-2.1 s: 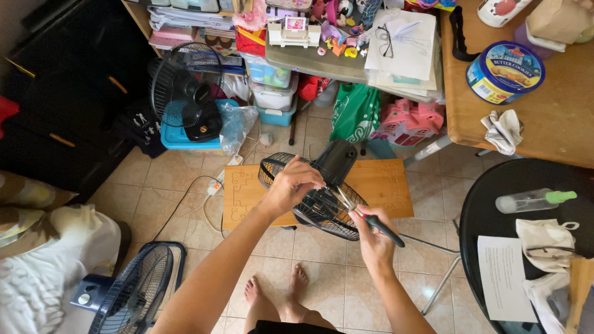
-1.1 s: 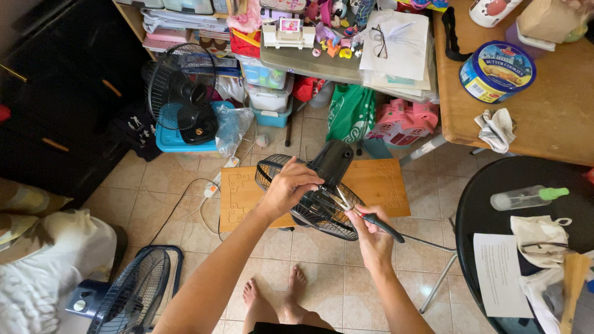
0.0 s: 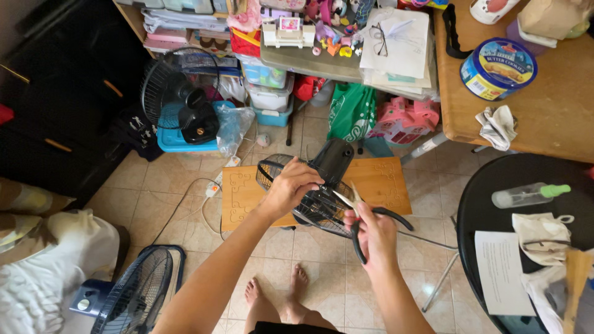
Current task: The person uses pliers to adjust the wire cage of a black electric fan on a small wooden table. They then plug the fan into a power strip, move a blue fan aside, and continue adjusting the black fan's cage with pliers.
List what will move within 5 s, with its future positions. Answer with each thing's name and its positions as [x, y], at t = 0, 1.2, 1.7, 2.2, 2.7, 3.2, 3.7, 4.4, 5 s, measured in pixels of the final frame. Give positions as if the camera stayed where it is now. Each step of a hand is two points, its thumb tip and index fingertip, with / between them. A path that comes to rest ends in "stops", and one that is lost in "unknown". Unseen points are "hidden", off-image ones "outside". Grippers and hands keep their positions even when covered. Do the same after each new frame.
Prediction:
right hand: [363, 207]/[356, 210] [344, 216]/[352, 211] [357, 204]/[353, 208] [355, 213]/[356, 209] [362, 214]/[363, 212] [343, 218]/[352, 213] [342, 218]/[352, 213] [356, 204]/[352, 210] [347, 217]/[353, 212]

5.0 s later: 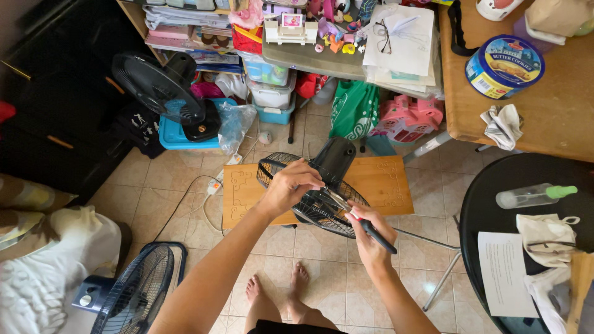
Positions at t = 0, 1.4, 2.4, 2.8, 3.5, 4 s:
right hand: [348, 215]/[354, 210] [347, 215]/[347, 209] [346, 218]/[345, 212] [356, 205]/[353, 209] [344, 217]/[353, 215] [356, 204]/[352, 209]

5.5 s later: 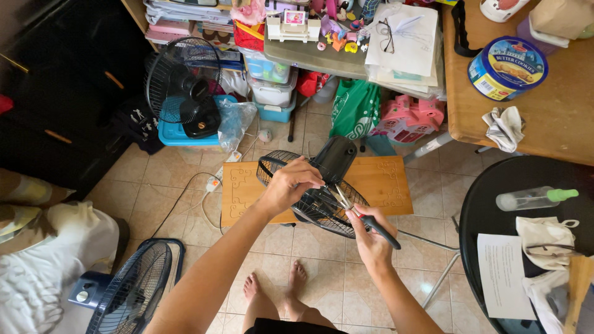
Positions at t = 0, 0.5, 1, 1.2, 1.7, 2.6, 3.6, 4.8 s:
right hand: [349, 214]/[355, 209] [359, 199]/[357, 204] [346, 216]/[354, 214] [343, 216]/[351, 212] [357, 204]/[353, 210] [356, 211]/[360, 206] [355, 211]/[358, 206] [345, 219]/[349, 218]

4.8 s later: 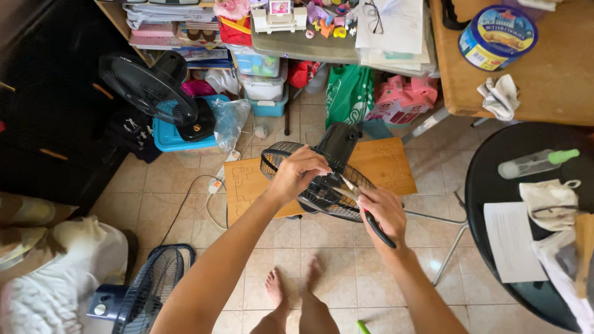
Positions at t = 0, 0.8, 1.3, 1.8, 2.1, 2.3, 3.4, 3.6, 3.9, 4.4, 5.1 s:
right hand: [358, 203]/[362, 201] [360, 196]/[363, 192] [363, 185]/[357, 187] [369, 190]/[365, 193] [355, 201]/[361, 195] [352, 200]/[359, 195] [369, 196]/[369, 192] [357, 201]/[359, 195] [357, 198]/[361, 192] [361, 187]/[356, 191] [360, 197]/[362, 191]

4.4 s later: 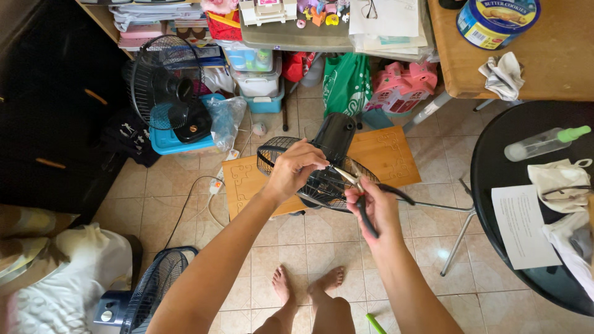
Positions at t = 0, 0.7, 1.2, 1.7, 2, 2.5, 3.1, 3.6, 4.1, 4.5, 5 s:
black-handled needle-nose pliers: [367, 190] [371, 190] [369, 190] [378, 193] [366, 201] [365, 195] [367, 192] [380, 191] [374, 198] [425, 175] [501, 170]
small black fan with wire cage: [321, 167] [323, 168] [323, 168] [321, 168] [321, 169] [321, 171] [321, 171] [321, 171] [323, 172] [329, 177] [329, 177]
left hand: [320, 167]/[324, 164] [321, 168]/[326, 165] [322, 169]/[326, 165] [320, 168]/[324, 165] [321, 169]/[325, 166] [321, 170]/[324, 166] [320, 171]/[323, 167] [320, 170]/[323, 167] [322, 171]/[328, 161] [347, 169]/[350, 145] [474, 188]/[470, 175]
right hand: [364, 178]/[360, 182] [364, 188]/[366, 182] [366, 183]/[364, 183] [373, 189]/[371, 189] [358, 200]/[361, 192] [359, 197]/[356, 189] [358, 193]/[359, 192] [366, 191]/[368, 186] [360, 195]/[366, 188] [411, 170]/[417, 156] [505, 175]/[494, 164]

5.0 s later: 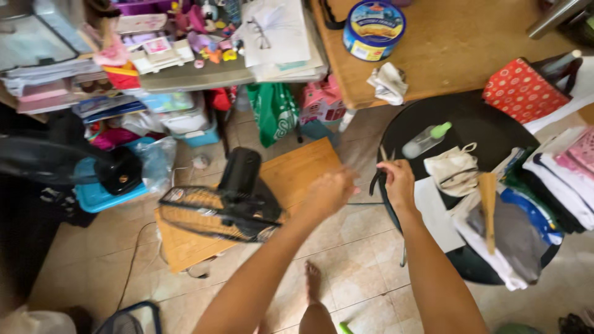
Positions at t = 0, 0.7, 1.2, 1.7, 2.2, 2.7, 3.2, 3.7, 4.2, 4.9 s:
black-handled needle-nose pliers: [384, 169] [390, 155] [397, 171] [397, 171] [397, 171] [397, 171] hidden hidden hidden hidden
small black fan with wire cage: [232, 202] [232, 202] [232, 202] [232, 202] [241, 214] [207, 233] outside outside outside outside
left hand: [356, 192]/[354, 180] [373, 184]/[362, 180] [349, 159]/[338, 138] [157, 206]/[131, 210] [165, 211]/[172, 210] [122, 252]/[124, 250] outside outside outside outside
right hand: [391, 172]/[379, 164] [397, 160]/[391, 153] [361, 155]/[358, 149] [241, 188]/[253, 181] [247, 190]/[255, 169] [215, 216]/[219, 178] [132, 327]/[111, 276] outside outside outside

